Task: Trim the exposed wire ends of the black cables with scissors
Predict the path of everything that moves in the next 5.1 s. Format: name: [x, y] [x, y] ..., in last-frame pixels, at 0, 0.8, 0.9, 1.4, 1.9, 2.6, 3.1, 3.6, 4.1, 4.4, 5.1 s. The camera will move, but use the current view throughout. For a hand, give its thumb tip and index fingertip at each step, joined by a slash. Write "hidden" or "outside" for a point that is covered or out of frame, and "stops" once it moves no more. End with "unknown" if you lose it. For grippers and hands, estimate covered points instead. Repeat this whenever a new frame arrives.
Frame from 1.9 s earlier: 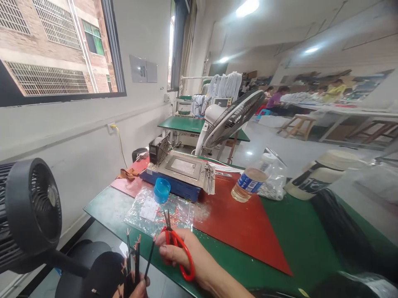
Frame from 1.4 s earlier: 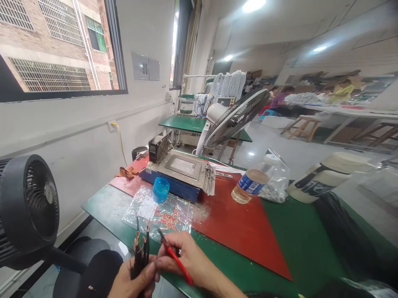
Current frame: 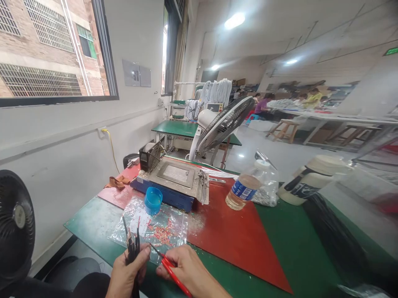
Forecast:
red-handled scissors: [167, 265] [170, 258] [173, 252] [169, 264] [173, 258] [173, 259] [169, 264] [171, 259] [166, 267] [171, 258] [171, 260]
bundle of black cables: [133, 252] [132, 261] [133, 262] [141, 267] [142, 267] [138, 268] stops
left hand: [149, 245]/[150, 248] [149, 256]/[149, 252] [151, 259]/[151, 256] [157, 266]/[159, 269] [159, 270]/[161, 281] [154, 265]/[157, 276] [154, 267]/[156, 270] [157, 271]/[159, 271] [154, 267]/[156, 268] [155, 268]/[157, 267] [154, 269]/[155, 276]
right hand: [158, 271]/[178, 274] [156, 258]/[171, 270] [161, 246]/[170, 265] [159, 266]/[165, 279] [161, 256]/[169, 274] [161, 263]/[167, 274] [156, 270]/[163, 280] [159, 260]/[165, 274] [152, 277]/[164, 283] [158, 259]/[164, 274] [159, 261]/[167, 275]

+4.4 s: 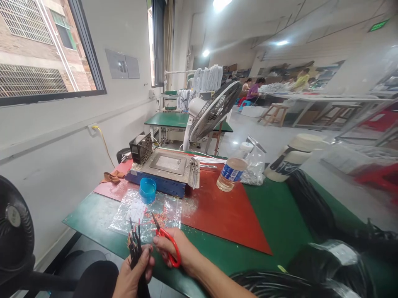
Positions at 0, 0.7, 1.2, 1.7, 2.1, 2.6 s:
red-handled scissors: [164, 238] [165, 239] [165, 241] [163, 243] [163, 243] [152, 266]
bundle of black cables: [136, 251] [135, 251] [138, 254] [139, 257] [134, 255] [124, 256]
left hand: [150, 248]/[153, 248] [150, 249]/[152, 255] [153, 255]/[154, 258] [152, 257]/[155, 262] [150, 253]/[152, 257] [137, 246]/[140, 253]
right hand: [152, 239]/[159, 252] [153, 241]/[162, 253] [155, 248]/[161, 254] [154, 249]/[162, 255] [153, 251]/[161, 256] [147, 270]/[148, 269]

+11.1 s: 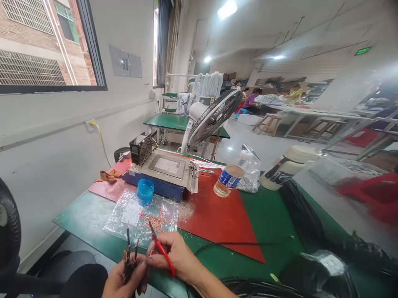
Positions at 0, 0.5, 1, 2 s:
red-handled scissors: [160, 248] [163, 250] [153, 261] [154, 261]
bundle of black cables: hidden [126, 265] [109, 258] [118, 254]
right hand: [147, 267]/[147, 260] [146, 265]/[152, 263] [144, 270]/[159, 264] [146, 267]/[163, 264]

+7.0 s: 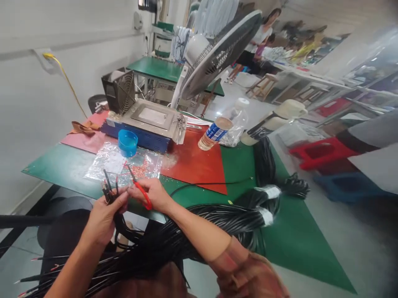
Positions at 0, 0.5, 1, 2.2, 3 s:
red-handled scissors: [139, 187] [151, 174] [149, 179] [138, 186] [137, 190]
right hand: [128, 192]/[135, 199] [140, 181]/[139, 178] [135, 177]/[138, 189] [127, 185]/[134, 199] [123, 196]/[131, 199]

